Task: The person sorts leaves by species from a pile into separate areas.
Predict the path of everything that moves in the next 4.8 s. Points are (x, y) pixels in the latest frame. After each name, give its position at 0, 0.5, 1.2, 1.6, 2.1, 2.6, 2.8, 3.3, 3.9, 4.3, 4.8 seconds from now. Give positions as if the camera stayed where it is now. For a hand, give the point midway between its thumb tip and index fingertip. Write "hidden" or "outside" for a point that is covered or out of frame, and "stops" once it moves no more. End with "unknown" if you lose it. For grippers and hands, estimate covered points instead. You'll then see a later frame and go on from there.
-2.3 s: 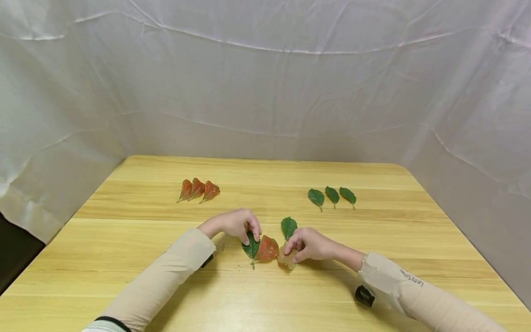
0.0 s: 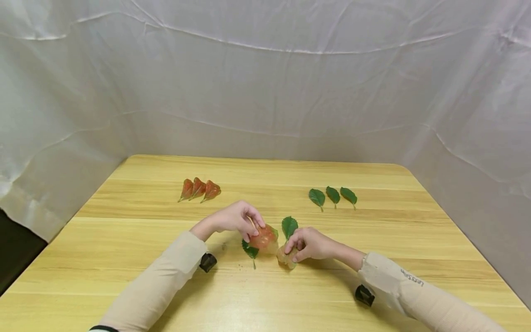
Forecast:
red leaf: (264, 238) (245, 222) (220, 210) (202, 206) (190, 207) (182, 209) (181, 209) stops
left hand: (262, 232) (244, 217) (218, 207) (200, 203) (187, 203) (179, 204) (178, 205) (177, 205) (177, 196) (192, 194) (215, 198)

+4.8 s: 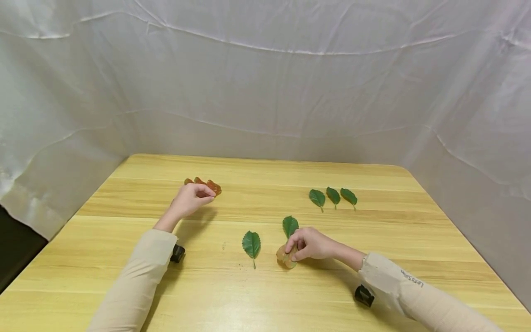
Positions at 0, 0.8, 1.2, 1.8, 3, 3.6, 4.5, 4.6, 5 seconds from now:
green leaf: (290, 226) (290, 226) (290, 226) (290, 226) (286, 227) (275, 228) (269, 222) stops
left hand: (216, 197) (246, 206) (264, 211) (279, 218) (284, 225) (275, 224) stops
right hand: (291, 258) (290, 257) (290, 257) (289, 256) (289, 255) (284, 248) (261, 245) stops

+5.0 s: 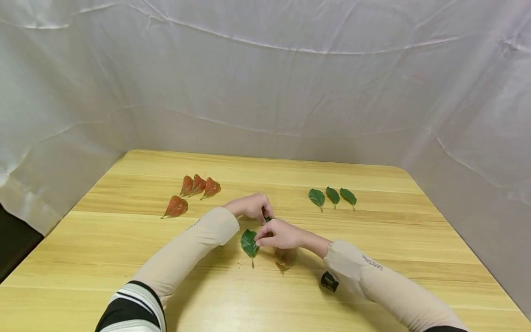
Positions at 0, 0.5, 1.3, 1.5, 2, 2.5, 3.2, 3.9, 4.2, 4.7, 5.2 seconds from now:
broad green leaf: (250, 243) (264, 238) (284, 231) (290, 228) (309, 223) (320, 220) (323, 220) stops
right hand: (258, 242) (266, 235) (290, 227) (296, 226) (316, 220) (328, 217) (331, 218) (327, 216) (320, 216) (304, 218) (289, 222)

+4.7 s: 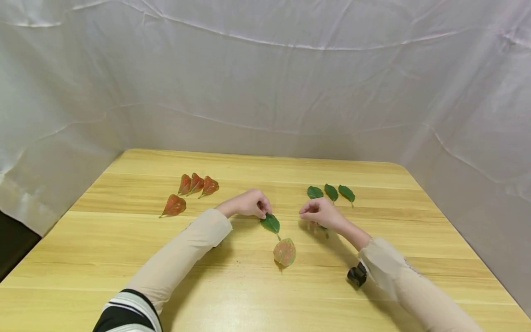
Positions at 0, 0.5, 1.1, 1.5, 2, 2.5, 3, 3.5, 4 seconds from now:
left hand: (270, 216) (267, 217) (267, 222) (269, 227) (273, 235) (279, 244) (286, 247) (281, 243) (270, 243)
right hand: (302, 216) (287, 220) (279, 223) stops

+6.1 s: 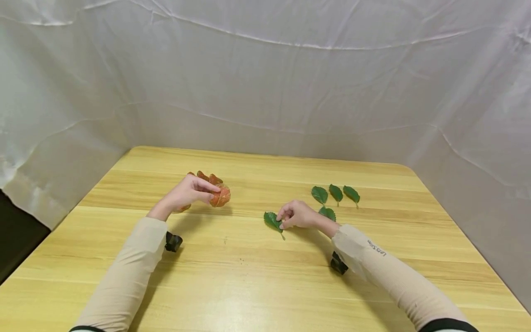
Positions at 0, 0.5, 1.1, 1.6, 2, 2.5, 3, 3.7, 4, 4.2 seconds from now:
green leaf: (273, 221) (274, 221) (273, 221) (274, 221) (276, 221) (278, 224) (280, 222) (287, 219) (294, 214) hidden
red leaf with pale underside: (220, 196) (202, 196) (198, 201) (198, 202) (198, 204) (199, 204) (199, 204) (200, 205) (200, 205) hidden
left hand: (218, 194) (205, 194) (201, 195) (201, 199) stops
right hand: (280, 225) (280, 225) (279, 225) (279, 223) (280, 223) (279, 227) (281, 227) (286, 221) (293, 215) unknown

